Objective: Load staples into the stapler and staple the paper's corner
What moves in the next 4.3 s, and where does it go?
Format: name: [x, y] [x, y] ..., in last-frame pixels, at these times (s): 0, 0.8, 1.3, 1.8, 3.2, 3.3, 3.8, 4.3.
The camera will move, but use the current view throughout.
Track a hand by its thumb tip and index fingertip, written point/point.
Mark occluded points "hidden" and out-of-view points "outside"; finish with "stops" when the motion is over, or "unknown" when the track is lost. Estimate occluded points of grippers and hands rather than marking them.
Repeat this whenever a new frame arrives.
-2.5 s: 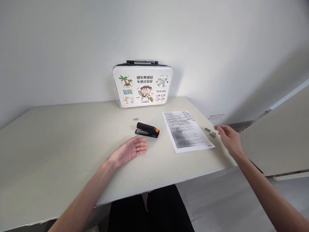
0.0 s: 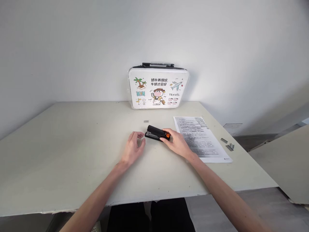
black stapler with orange button: [158, 134] [154, 139] [131, 129] [117, 122] stops
printed paper sheets: [200, 138] [200, 138] [200, 138] [159, 159] [107, 160] stops
left hand: [146, 140]/[145, 136] [149, 144]/[146, 138] [127, 133]/[123, 128] [110, 125]/[104, 121] [95, 131]/[94, 130] [97, 131]/[96, 130] [97, 134]/[96, 132] [98, 131]/[95, 128]
right hand: [162, 138]/[161, 132] [160, 142]/[157, 135] [196, 146]/[193, 136] [159, 186]/[155, 166] [160, 139]/[157, 141] [160, 138]/[158, 140] [166, 132]/[166, 135] [164, 134]/[165, 137]

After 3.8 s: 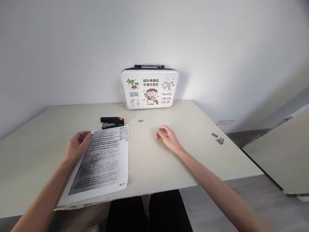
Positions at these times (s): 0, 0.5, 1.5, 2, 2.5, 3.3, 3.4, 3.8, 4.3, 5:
black stapler with orange button: [113, 122] [113, 122] [131, 119] [162, 140] stops
small strip of staples: [141, 121] [141, 121] [141, 121] [141, 121] [141, 121] [141, 121] [141, 121] [140, 123] [143, 135] [145, 143]
left hand: [92, 135]/[91, 133] [92, 131]/[90, 129] [129, 118]/[131, 114] [161, 140]/[161, 134] [155, 144]/[152, 143] [139, 123]/[140, 120] [141, 121]/[140, 120] [138, 122]/[140, 123] [144, 136]/[145, 135] [147, 143]/[148, 143]
right hand: [157, 129]/[159, 132] [156, 131]/[157, 134] [159, 127]/[160, 131] [166, 123]/[164, 126] [165, 125]/[164, 128] [169, 122]/[168, 124] [169, 122]/[168, 124] [169, 123]/[167, 124] [168, 125]/[166, 126] [166, 125]/[165, 127]

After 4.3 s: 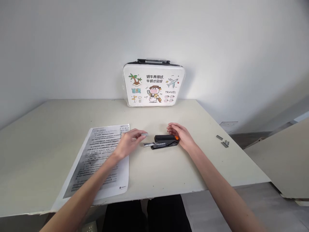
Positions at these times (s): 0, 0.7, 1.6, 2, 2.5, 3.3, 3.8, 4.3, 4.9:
black stapler with orange button: [165, 141] [166, 141] [165, 142] [162, 146] [161, 147] [159, 148] stops
printed paper sheets: [100, 160] [100, 160] [100, 160] [100, 160] [100, 160] [107, 166] [120, 173] [129, 178] [130, 183]
small strip of staples: [144, 135] [147, 144] [148, 146] hidden hidden hidden hidden hidden hidden
left hand: [146, 136]/[147, 134] [149, 144]/[150, 143] [146, 149]/[146, 147] [151, 153]/[150, 147] [154, 152]/[149, 147] [125, 130]/[120, 128] [136, 135]/[131, 130] [141, 139]/[134, 133] [140, 139]/[138, 134]
right hand: [171, 125]/[169, 126] [169, 125]/[168, 127] [169, 124]/[166, 128] [166, 127]/[162, 131] [163, 129]/[160, 134] [160, 135]/[159, 145] [161, 134]/[158, 145] [161, 137]/[158, 143] [144, 131]/[143, 138]

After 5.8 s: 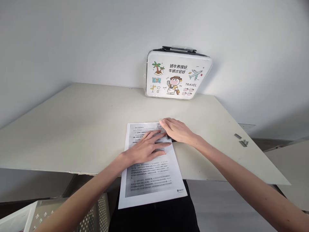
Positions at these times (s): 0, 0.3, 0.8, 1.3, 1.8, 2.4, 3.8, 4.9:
black stapler with orange button: [174, 137] [175, 137] [180, 133] [179, 134] [180, 137] [182, 122] [187, 117] [177, 127]
printed paper sheets: [150, 160] [150, 159] [149, 158] [148, 159] [145, 160] [140, 154] [218, 129] [212, 130]
left hand: [166, 154]/[171, 146] [166, 155]/[172, 146] [166, 153]/[173, 144] [165, 154]/[172, 146] [158, 152]/[164, 144] [122, 165]/[130, 145] [195, 134]/[197, 132] [160, 116]/[159, 121]
right hand: [162, 122]/[161, 129] [161, 124]/[161, 128] [159, 126]/[156, 123] [158, 127]/[155, 122] [175, 139]/[174, 135] [181, 123]/[181, 120] [186, 117]/[187, 114] [189, 117]/[183, 118]

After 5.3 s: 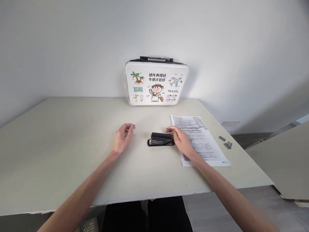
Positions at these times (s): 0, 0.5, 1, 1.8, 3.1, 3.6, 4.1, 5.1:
black stapler with orange button: [161, 139] [161, 140] [165, 134] [163, 135] [165, 134] [140, 121] [126, 120] [129, 116]
small strip of staples: hidden hidden hidden [140, 137] [136, 138] [131, 136] [130, 139] hidden
left hand: [134, 126]/[135, 128] [137, 128]/[138, 132] [136, 124]/[147, 129] [138, 127]/[145, 129] [142, 130]/[145, 129] [130, 127]/[134, 130] [126, 128]/[132, 129] [129, 126]/[136, 126]
right hand: [173, 130]/[167, 131] [164, 137]/[165, 135] [167, 137]/[166, 136] [172, 136]/[162, 138] [168, 136]/[167, 134] [138, 123]/[141, 119] [127, 121]/[129, 115] [195, 142]/[193, 137]

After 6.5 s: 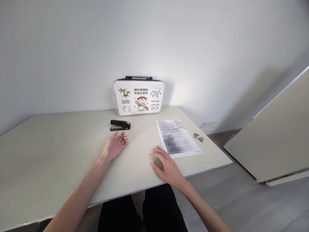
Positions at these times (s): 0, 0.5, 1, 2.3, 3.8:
printed paper sheets: [176, 137] [176, 137] [177, 138] [168, 143] [120, 166]
left hand: [119, 133]/[124, 132] [120, 133]/[124, 132] [121, 134]/[123, 133] [135, 139]/[134, 140] [119, 157]/[120, 144]
right hand: [155, 164]/[151, 156] [162, 156]/[160, 149] [161, 156]/[162, 148] [145, 166]/[148, 157] [189, 138]/[196, 133]

